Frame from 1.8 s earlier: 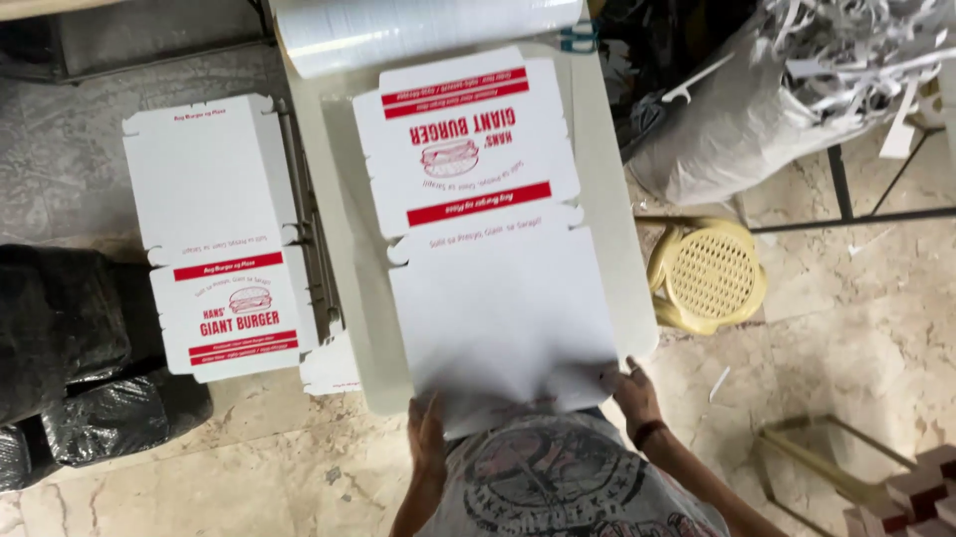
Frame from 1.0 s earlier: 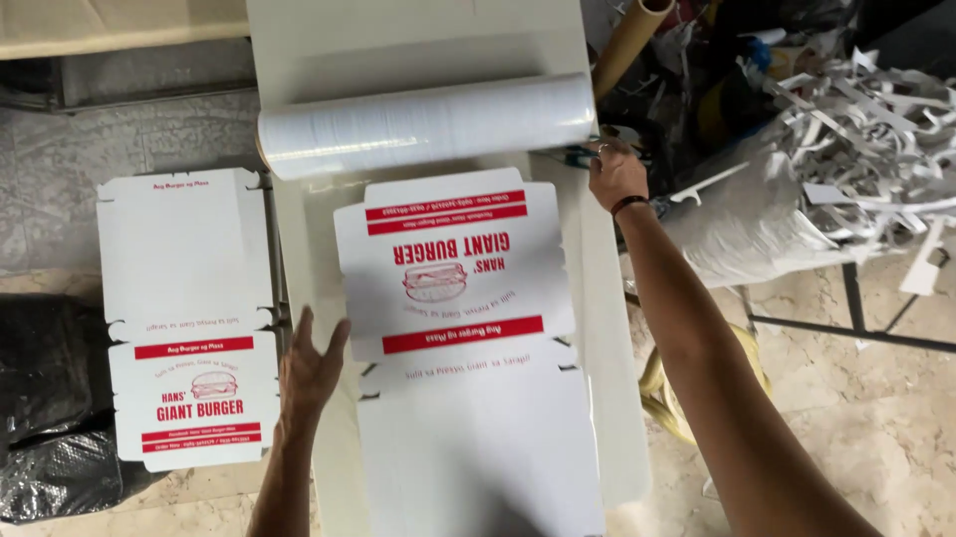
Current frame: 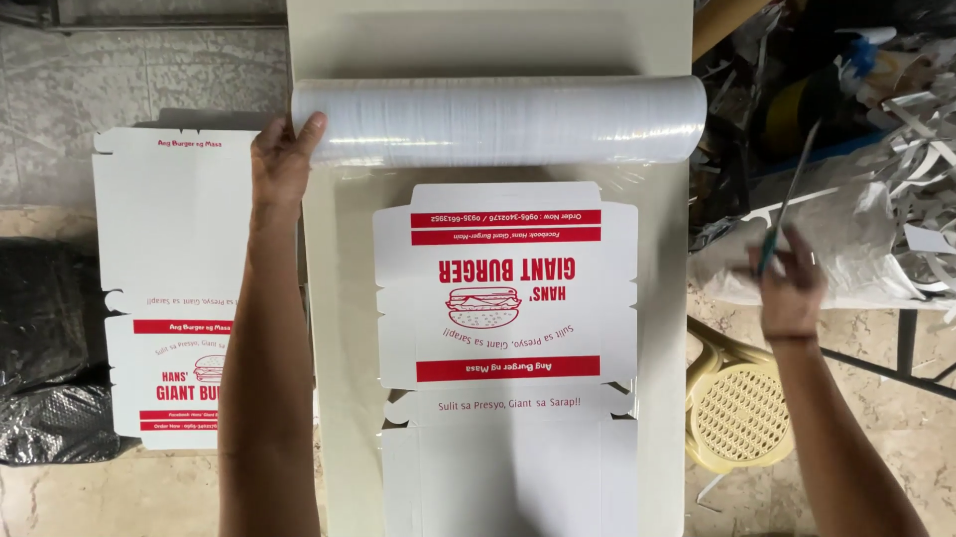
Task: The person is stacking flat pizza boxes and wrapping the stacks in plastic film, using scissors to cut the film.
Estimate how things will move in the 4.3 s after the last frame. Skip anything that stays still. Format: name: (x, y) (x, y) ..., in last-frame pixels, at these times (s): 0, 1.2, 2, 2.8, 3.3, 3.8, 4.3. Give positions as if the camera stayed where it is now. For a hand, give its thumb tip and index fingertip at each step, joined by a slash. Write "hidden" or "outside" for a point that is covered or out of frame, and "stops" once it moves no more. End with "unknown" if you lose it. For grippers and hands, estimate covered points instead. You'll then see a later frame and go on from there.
roll of clear plastic film: (499, 122) (510, 274) (505, 448) outside outside outside outside
teal-handled scissors: (780, 216) (769, 270) (738, 534) outside outside outside outside
left hand: (322, 117)/(293, 151) (295, 313)/(289, 335) (309, 531)/outside outside outside outside outside
right hand: (761, 254)/(782, 220) (745, 286)/(773, 271) (727, 494)/(733, 482) outside outside outside outside

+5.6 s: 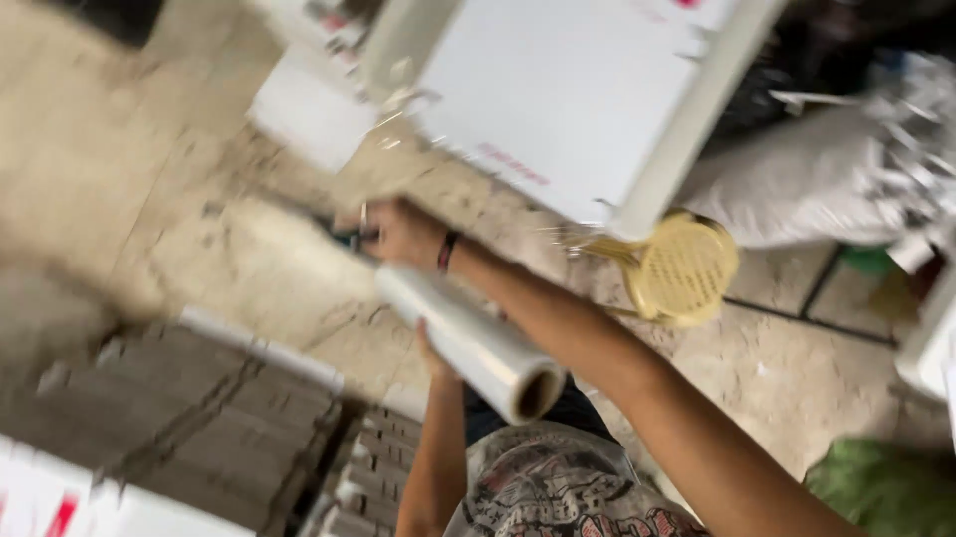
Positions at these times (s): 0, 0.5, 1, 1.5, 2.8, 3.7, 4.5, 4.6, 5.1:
roll of clear plastic film: (469, 340) (447, 363) (631, 351) (797, 319) (795, 299) stops
teal-handled scissors: (329, 224) (720, 368) (791, 330) (940, 312) (750, 363) (478, 452) (638, 296) (648, 265) (747, 71)
left hand: (432, 292)/(451, 292) (419, 356)/(426, 347) (598, 309)/(602, 312) (760, 267)/(780, 286) (750, 357)/(726, 319) (481, 437)/(461, 426) (608, 291)/(605, 289) (627, 250)/(615, 251) (674, 61)/(657, 15)
right hand: (353, 242)/(344, 221) (689, 385)/(694, 371) (740, 356)/(754, 334) (867, 341)/(892, 327) (729, 355)/(731, 340) (618, 380)/(611, 364) (633, 335)/(607, 285) (628, 300)/(610, 263) (691, 123)/(686, 121)

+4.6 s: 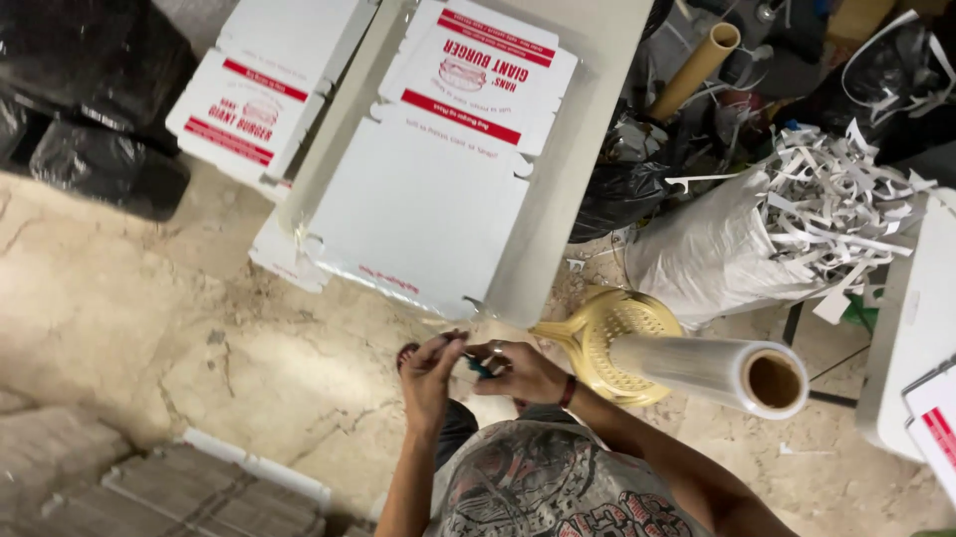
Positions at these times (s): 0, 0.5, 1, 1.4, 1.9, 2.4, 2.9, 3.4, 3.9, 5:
teal-handled scissors: (460, 355) (518, 211) (624, 45) (623, 39) (612, 41) stops
left hand: (467, 343)/(460, 344) (484, 194)/(473, 164) (459, 143)/(447, 105) (461, 133)/(448, 98) (459, 150)/(449, 111) (361, 184)/(363, 165) (317, 294)/(322, 296) (318, 277)/(318, 280) (297, 218)/(307, 231) (335, 191)/(340, 200)
right hand: (477, 387)/(469, 355) (502, 236)/(513, 232) (603, 67)/(627, 82) (600, 59)/(626, 72) (605, 94)/(622, 99) (508, 334)/(524, 344) (465, 347)/(467, 349) (502, 340)/(501, 344) (532, 309)/(506, 321) (295, 252)/(317, 250)

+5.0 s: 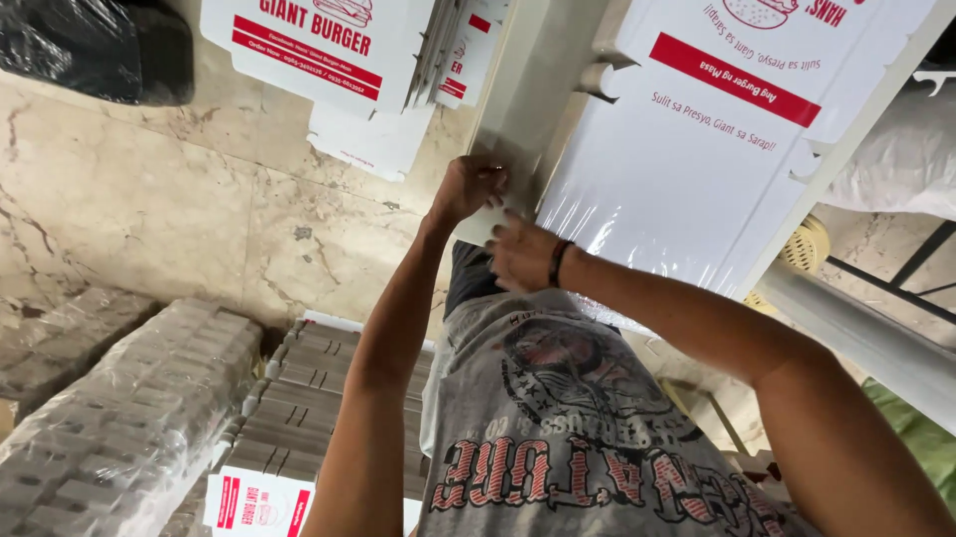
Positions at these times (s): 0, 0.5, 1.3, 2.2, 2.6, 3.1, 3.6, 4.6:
left hand: (507, 174)/(506, 175) (521, 182)/(525, 181) (585, 13)/(591, 16) outside outside outside outside outside
right hand: (491, 282)/(508, 270) (500, 259)/(520, 231) (590, 6)/(628, 9) outside outside outside outside (889, 6)/outside

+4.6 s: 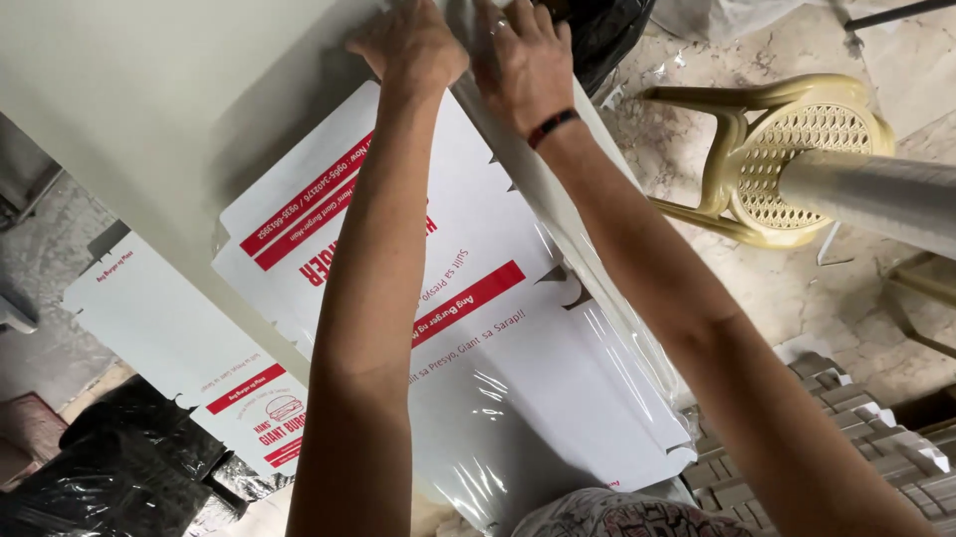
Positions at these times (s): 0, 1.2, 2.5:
left hand: (433, 63)/(426, 22) (412, 60)/(419, 83) (552, 197)/(559, 184)
right hand: (489, 66)/(490, 10) (470, 70)/(455, 22) (556, 254)/(551, 254)

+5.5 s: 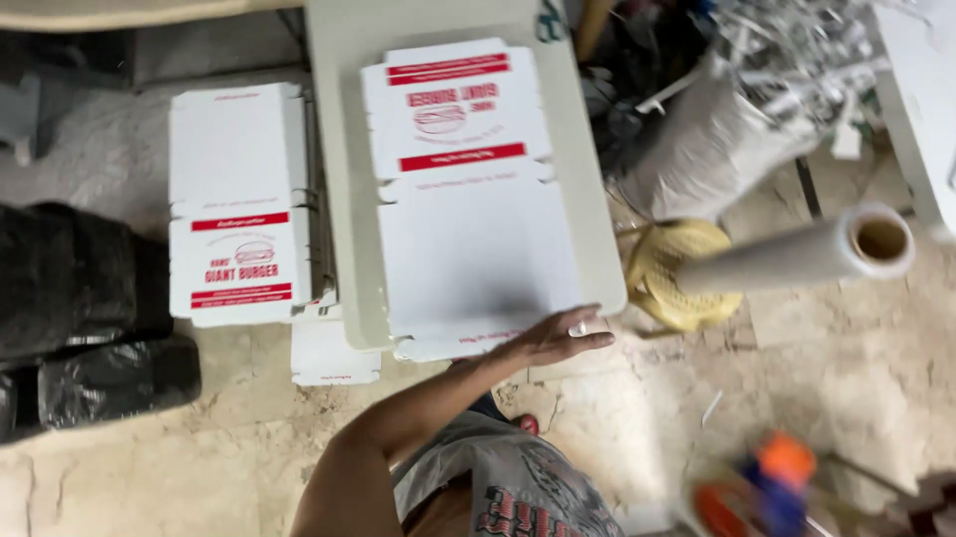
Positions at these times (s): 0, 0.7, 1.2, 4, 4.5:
orange and blue tape dispenser: (765, 485) (408, 320) (341, 243) (571, 80) (600, 189)
left hand: (610, 336)/(599, 305) (368, 329)/(379, 328) (362, 431)/(358, 433) unknown
right hand: (689, 497)/(737, 451) (436, 324)/(389, 301) (344, 244)/(322, 248) (572, 61)/(575, 63) (611, 176)/(608, 169)

